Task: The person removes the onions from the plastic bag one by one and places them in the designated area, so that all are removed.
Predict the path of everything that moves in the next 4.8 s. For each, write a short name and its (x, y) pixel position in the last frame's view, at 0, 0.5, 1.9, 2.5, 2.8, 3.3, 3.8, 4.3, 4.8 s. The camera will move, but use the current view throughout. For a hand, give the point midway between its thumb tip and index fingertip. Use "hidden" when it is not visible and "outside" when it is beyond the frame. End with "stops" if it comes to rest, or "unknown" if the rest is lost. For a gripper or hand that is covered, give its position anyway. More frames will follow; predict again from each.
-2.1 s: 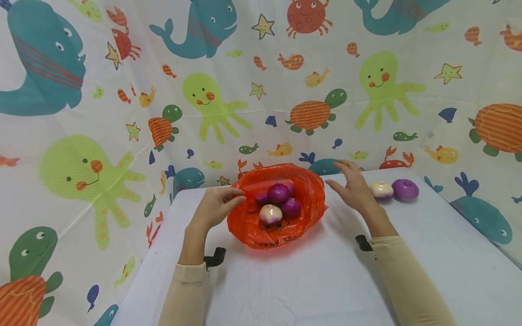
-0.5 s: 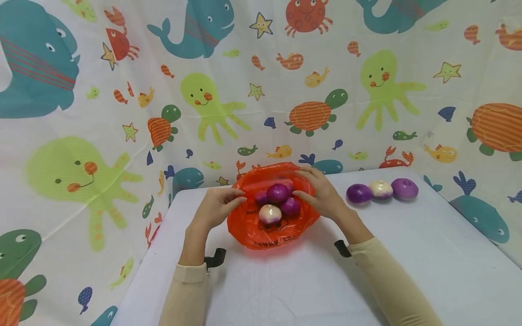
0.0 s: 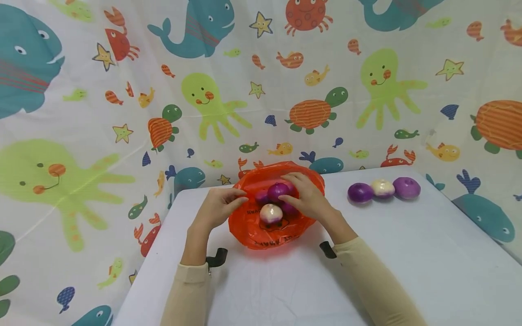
purple onion: (278, 192) (278, 192) (280, 204) (288, 199) (298, 191) (306, 186) (323, 177) (340, 179) (345, 185)
right hand: (275, 189) (266, 194) (268, 204) (277, 198) (287, 191) (295, 186) (314, 176) (332, 179) (338, 185)

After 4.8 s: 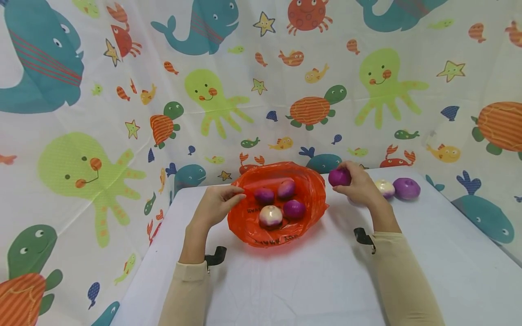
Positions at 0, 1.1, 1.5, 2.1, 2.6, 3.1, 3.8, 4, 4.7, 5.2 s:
purple onion: (339, 178) (337, 191) stops
right hand: (333, 179) (330, 192) (328, 194) (329, 196) (331, 194) (330, 193) (329, 192) (327, 184) (313, 168) (295, 178)

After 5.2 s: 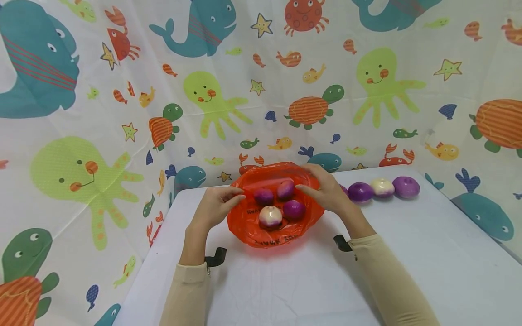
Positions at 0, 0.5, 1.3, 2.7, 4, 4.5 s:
purple onion: (294, 209) (294, 209) (294, 209) (290, 210) (285, 194) (286, 188)
right hand: (294, 178) (285, 187) (284, 200) (284, 212) (277, 195) (280, 190)

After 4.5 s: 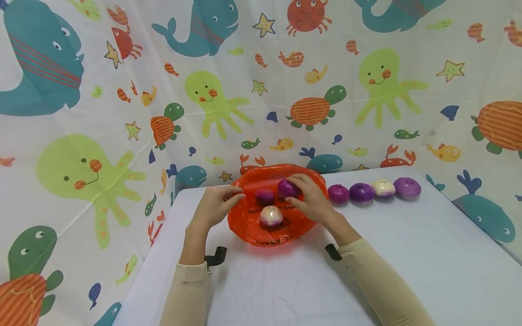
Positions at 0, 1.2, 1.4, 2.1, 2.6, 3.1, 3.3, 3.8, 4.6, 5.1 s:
purple onion: (288, 188) (331, 167) (341, 164) (356, 165) (374, 168) (387, 171) (393, 174) (403, 179) (411, 187) (413, 190)
right hand: (281, 190) (326, 167) (335, 163) (349, 164) (368, 167) (381, 171) (387, 172) (398, 178) (407, 188) (411, 191)

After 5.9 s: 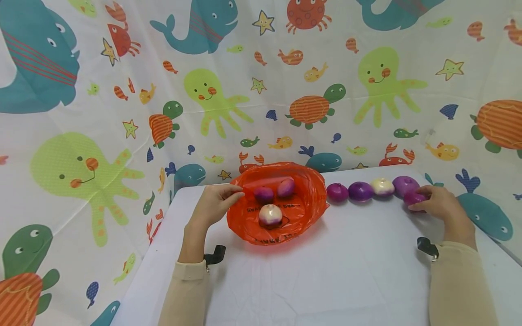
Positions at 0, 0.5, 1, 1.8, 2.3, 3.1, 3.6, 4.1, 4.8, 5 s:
right hand: (412, 201) (411, 201) (414, 198) (388, 175) (355, 170) (319, 170) (295, 175) (274, 185) (264, 198) (265, 201)

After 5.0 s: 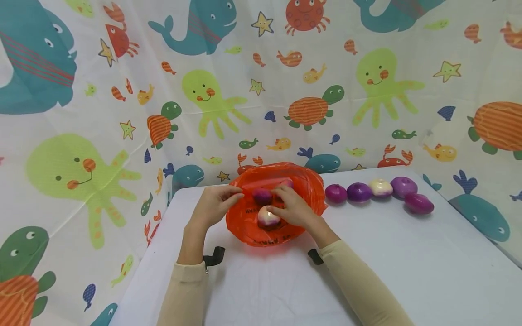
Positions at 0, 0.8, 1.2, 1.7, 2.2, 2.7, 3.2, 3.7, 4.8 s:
white onion with purple base: (268, 217) (266, 218) (268, 220) (268, 214) (277, 196) (294, 184) (304, 179) (317, 177) (337, 180)
right hand: (264, 202) (259, 217) (260, 221) (260, 216) (269, 199) (286, 186) (295, 179) (309, 176) (328, 180)

